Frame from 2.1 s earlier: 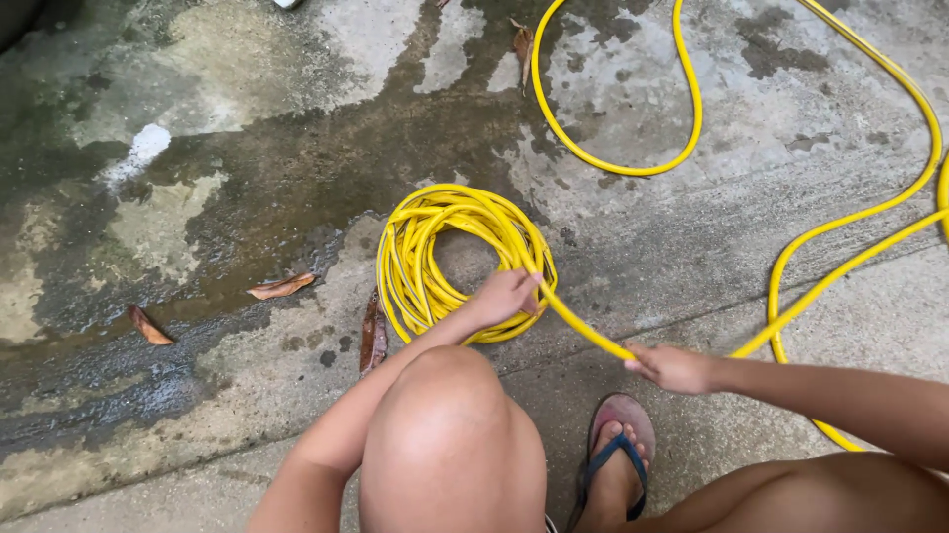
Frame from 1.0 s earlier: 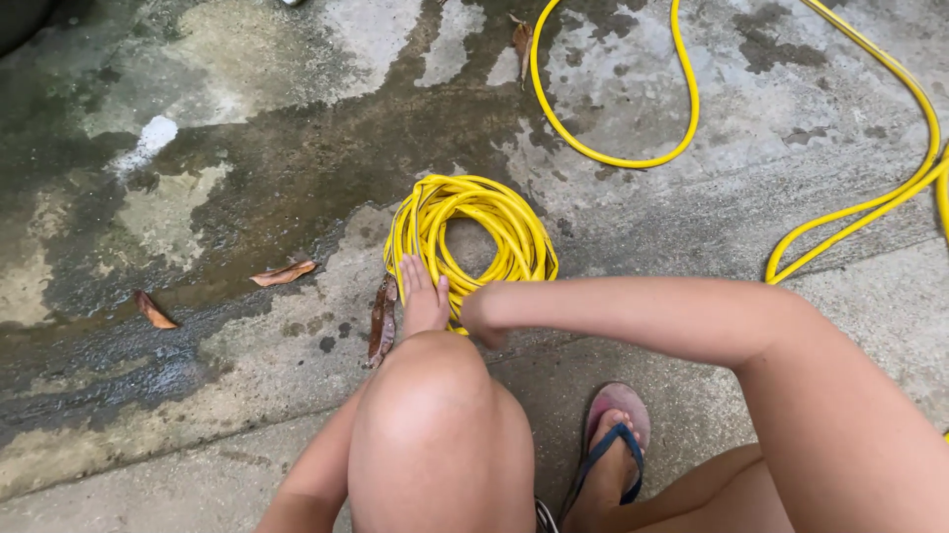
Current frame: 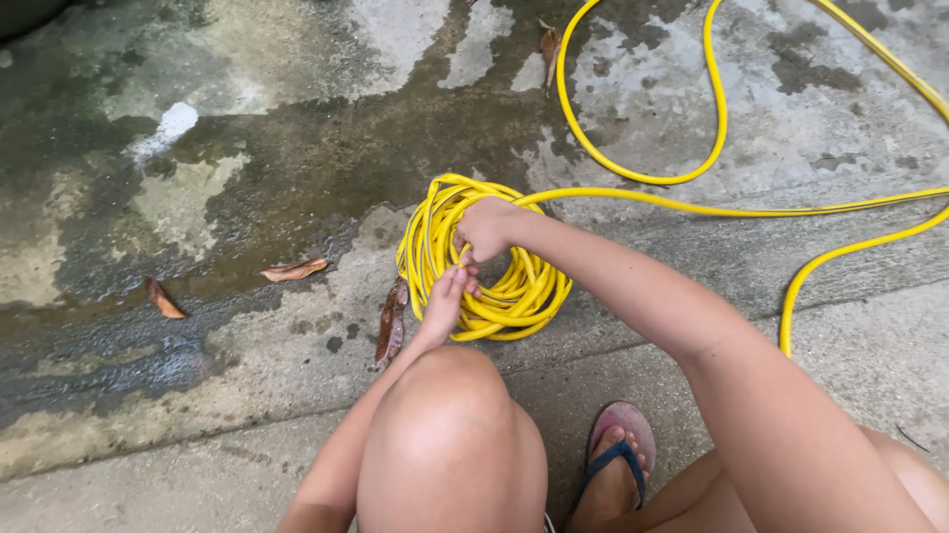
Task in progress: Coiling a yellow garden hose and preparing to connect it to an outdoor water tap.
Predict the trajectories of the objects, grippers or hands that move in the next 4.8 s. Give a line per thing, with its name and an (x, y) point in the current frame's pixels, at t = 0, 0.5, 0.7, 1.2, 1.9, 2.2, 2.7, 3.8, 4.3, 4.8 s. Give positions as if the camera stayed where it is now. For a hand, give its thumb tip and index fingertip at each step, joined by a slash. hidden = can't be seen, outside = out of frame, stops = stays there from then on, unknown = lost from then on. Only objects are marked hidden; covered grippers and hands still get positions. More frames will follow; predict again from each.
left hand: (462, 271)/(474, 274) (447, 271)/(467, 278) (445, 272)/(461, 279) (445, 227)/(419, 190) (502, 194)/(505, 165) (532, 287)/(551, 260) (553, 336)/(551, 325) (503, 311)/(513, 310) (445, 312)/(442, 295) (392, 257)/(393, 254)
right hand: (473, 267)/(473, 259) (620, 268)/(628, 249) (601, 315)/(577, 310) (516, 195)/(510, 189) (625, 324)/(640, 321) (565, 285)/(550, 286) (569, 276)/(544, 234) (658, 342)/(640, 331) (431, 213)/(442, 195) (524, 193)/(527, 165)

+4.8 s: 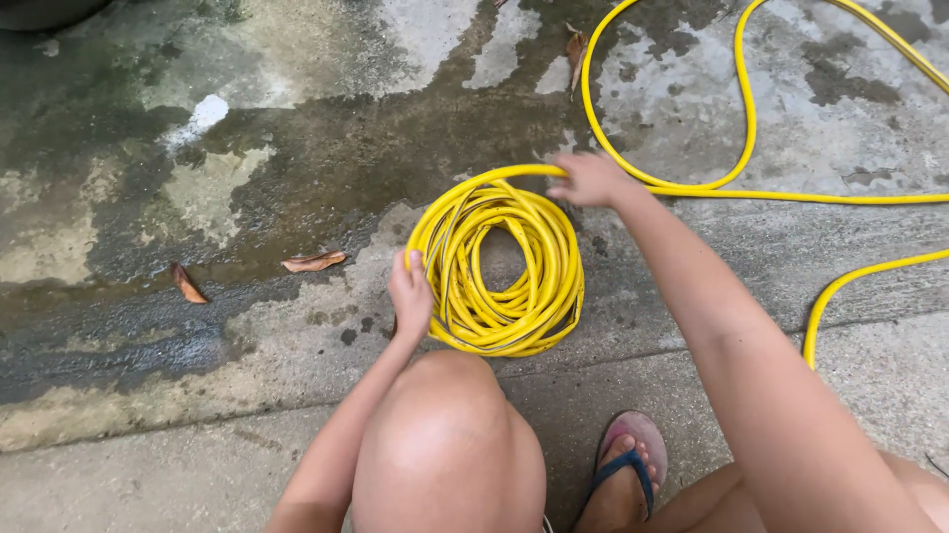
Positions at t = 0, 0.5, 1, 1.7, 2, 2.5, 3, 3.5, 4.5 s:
yellow garden hose: (497, 266) (504, 260) (511, 266) (519, 262) (521, 264) (518, 262) (500, 263) stops
left hand: (415, 254)/(416, 251) (446, 255)/(431, 235) (518, 222)/(535, 193) (588, 316)/(605, 268) (592, 304)/(591, 280) (572, 339)/(566, 305) (425, 298)/(432, 297) (454, 295)/(415, 294) (573, 239)/(601, 229)
right hand: (550, 197)/(554, 169) (586, 274)/(585, 284) (581, 280)/(590, 273) (578, 300)/(580, 311) (626, 414)/(612, 396) (667, 366)/(679, 365) (623, 320)/(616, 306) (550, 234)/(552, 253) (755, 384)/(765, 394)

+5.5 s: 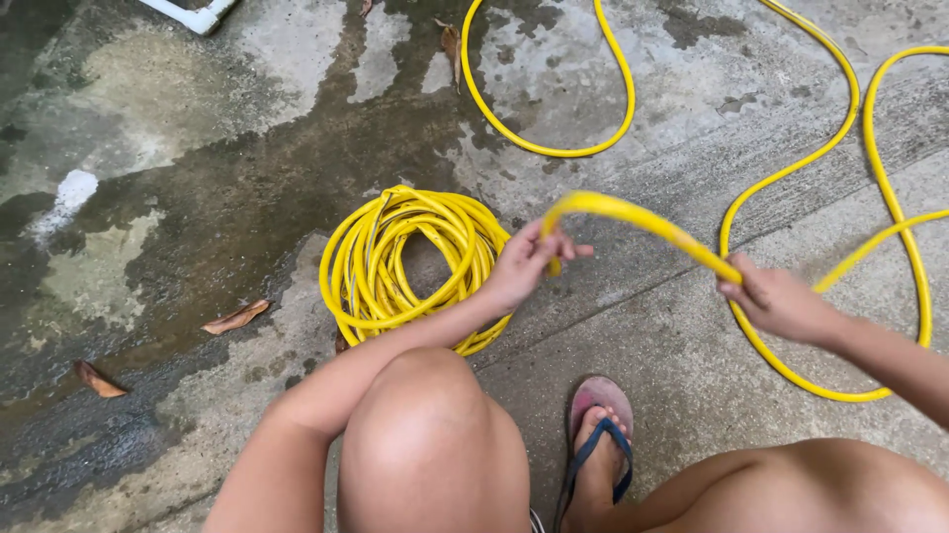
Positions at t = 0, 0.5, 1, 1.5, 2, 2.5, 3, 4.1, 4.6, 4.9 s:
yellow garden hose: (420, 269) (406, 270) (406, 276) (415, 284) (411, 282) (419, 284) (420, 288) (422, 279) (427, 290) (431, 292)
left hand: (555, 239)/(566, 237) (381, 298)/(360, 286) (330, 305)/(351, 288) (381, 328)/(396, 332) (471, 404)/(439, 323) (468, 375)/(446, 328) (412, 250)/(419, 238) (409, 265)/(396, 236) (436, 252)/(427, 228) (460, 254)/(439, 218)
right hand: (719, 290)/(724, 277) (428, 143)/(425, 128) (388, 141)/(384, 135) (387, 166)/(387, 161) (384, 187)/(390, 184) (526, 205)/(533, 191) (412, 250)/(418, 239) (447, 235)/(445, 222) (578, 241)/(582, 227) (594, 233)/(597, 227)

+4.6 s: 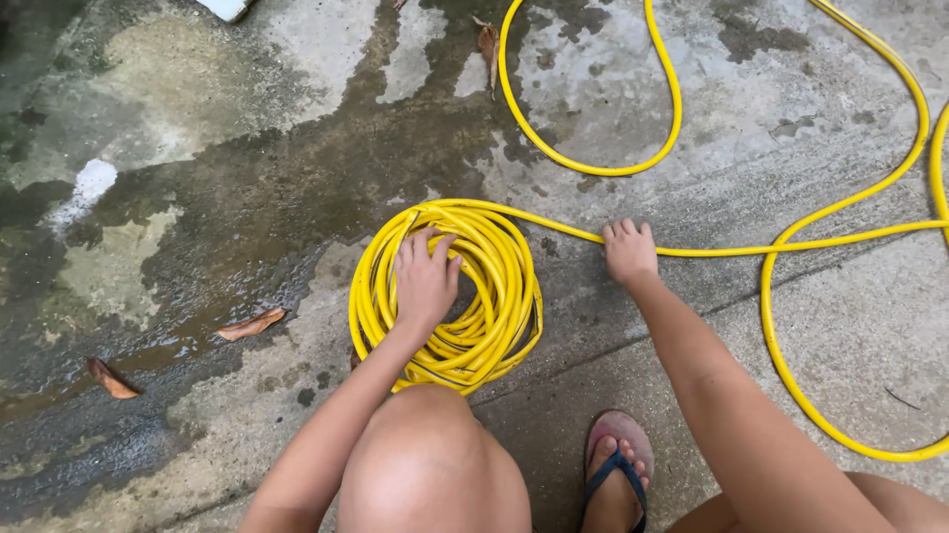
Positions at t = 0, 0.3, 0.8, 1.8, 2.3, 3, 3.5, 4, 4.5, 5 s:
yellow garden hose: (446, 296) (450, 297) (455, 291) (436, 310) (428, 303) (440, 289) (440, 293) (446, 295) (443, 296) (440, 302)
left hand: (459, 261)/(451, 236) (483, 263)/(464, 224) (592, 322)/(619, 272) (442, 365)/(458, 346) (377, 307)/(372, 301) (344, 263)/(353, 264) (412, 261)/(391, 224) (566, 258)/(566, 243) (603, 351)/(622, 311) (436, 261)/(450, 262)
right hand: (605, 252)/(610, 237) (623, 246)/(627, 239) (593, 339)/(611, 345) (406, 249)/(420, 224) (396, 275)/(395, 267) (610, 273)/(620, 267) (580, 309)/(590, 302) (671, 363)/(671, 345) (691, 288)/(680, 269) (493, 261)/(479, 222)

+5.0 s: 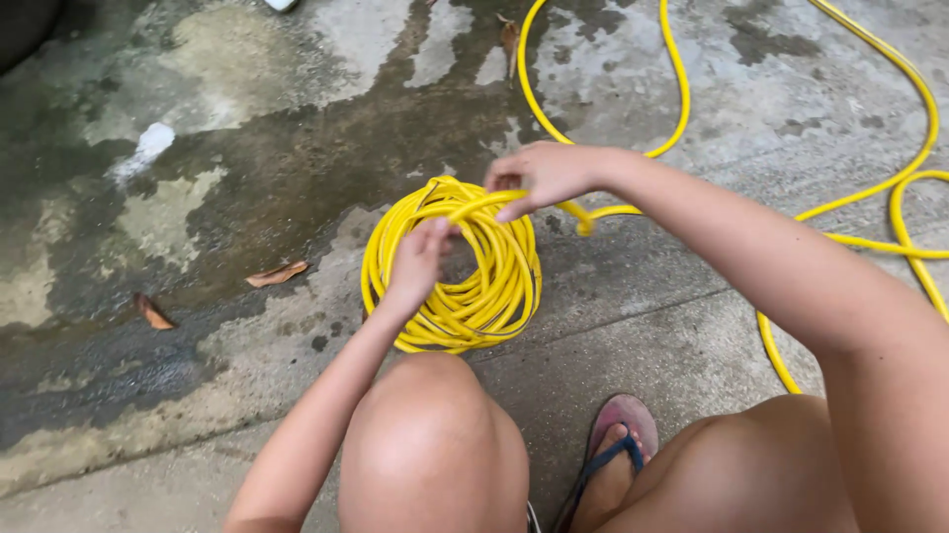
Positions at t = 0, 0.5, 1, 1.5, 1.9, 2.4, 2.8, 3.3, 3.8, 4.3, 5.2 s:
left hand: (451, 227)/(464, 232) (364, 260)/(378, 268) (367, 291)/(362, 275) (364, 262)/(364, 256) (356, 259)/(355, 258) (364, 258)/(361, 256) (373, 255)/(366, 256) (373, 251)/(364, 251) (435, 249)/(411, 198) (462, 240)/(456, 192) (534, 189)/(537, 183)
right hand: (503, 224)/(493, 193) (528, 233)/(520, 197) (573, 146)/(565, 164) (546, 217)/(544, 204) (532, 236)/(532, 222) (550, 228)/(555, 248) (546, 233)/(547, 233) (553, 229)/(549, 218) (576, 179)/(586, 194) (565, 214)/(567, 213) (700, 320)/(705, 306)

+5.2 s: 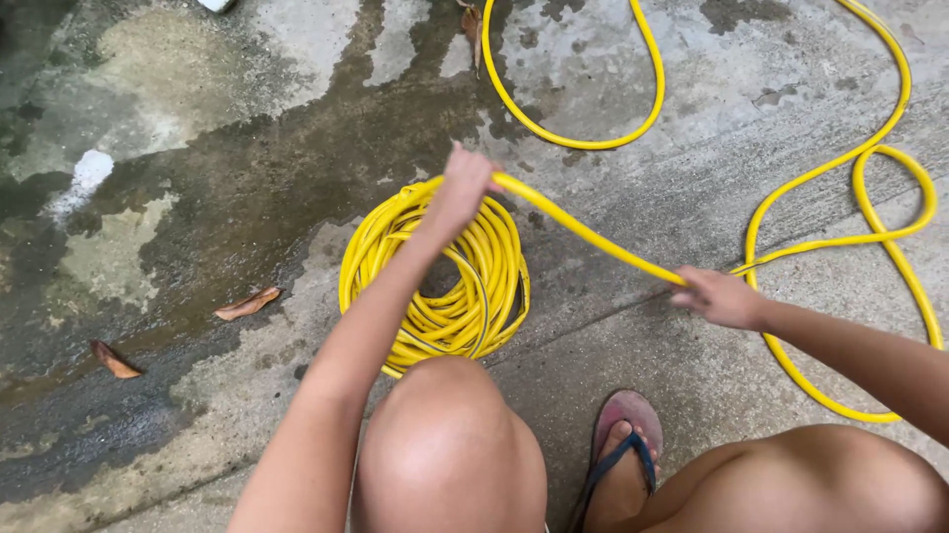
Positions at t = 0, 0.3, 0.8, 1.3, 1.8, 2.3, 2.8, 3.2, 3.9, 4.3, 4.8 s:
yellow garden hose: (434, 277) (429, 275) (423, 271) (426, 271) (416, 282) (424, 280) (425, 278) (416, 275) (412, 273) (421, 275) (426, 271)
left hand: (496, 186)/(499, 179) (507, 265)/(533, 247) (487, 340)/(458, 295) (515, 263)/(482, 233) (466, 265)/(443, 231) (339, 282)/(309, 274) (372, 285)/(339, 278) (373, 249)/(364, 238) (383, 294)/(364, 279) (395, 234)/(379, 220) (393, 243)/(354, 212)
right hand: (676, 304)/(680, 287) (694, 359)/(714, 358) (611, 255)/(627, 256) (676, 345)/(677, 338) (573, 227)/(580, 207) (652, 108)/(669, 91) (651, 256)/(655, 253) (453, 332)/(439, 302) (424, 187)/(429, 186) (403, 207)/(424, 214) (552, 198)/(553, 211)

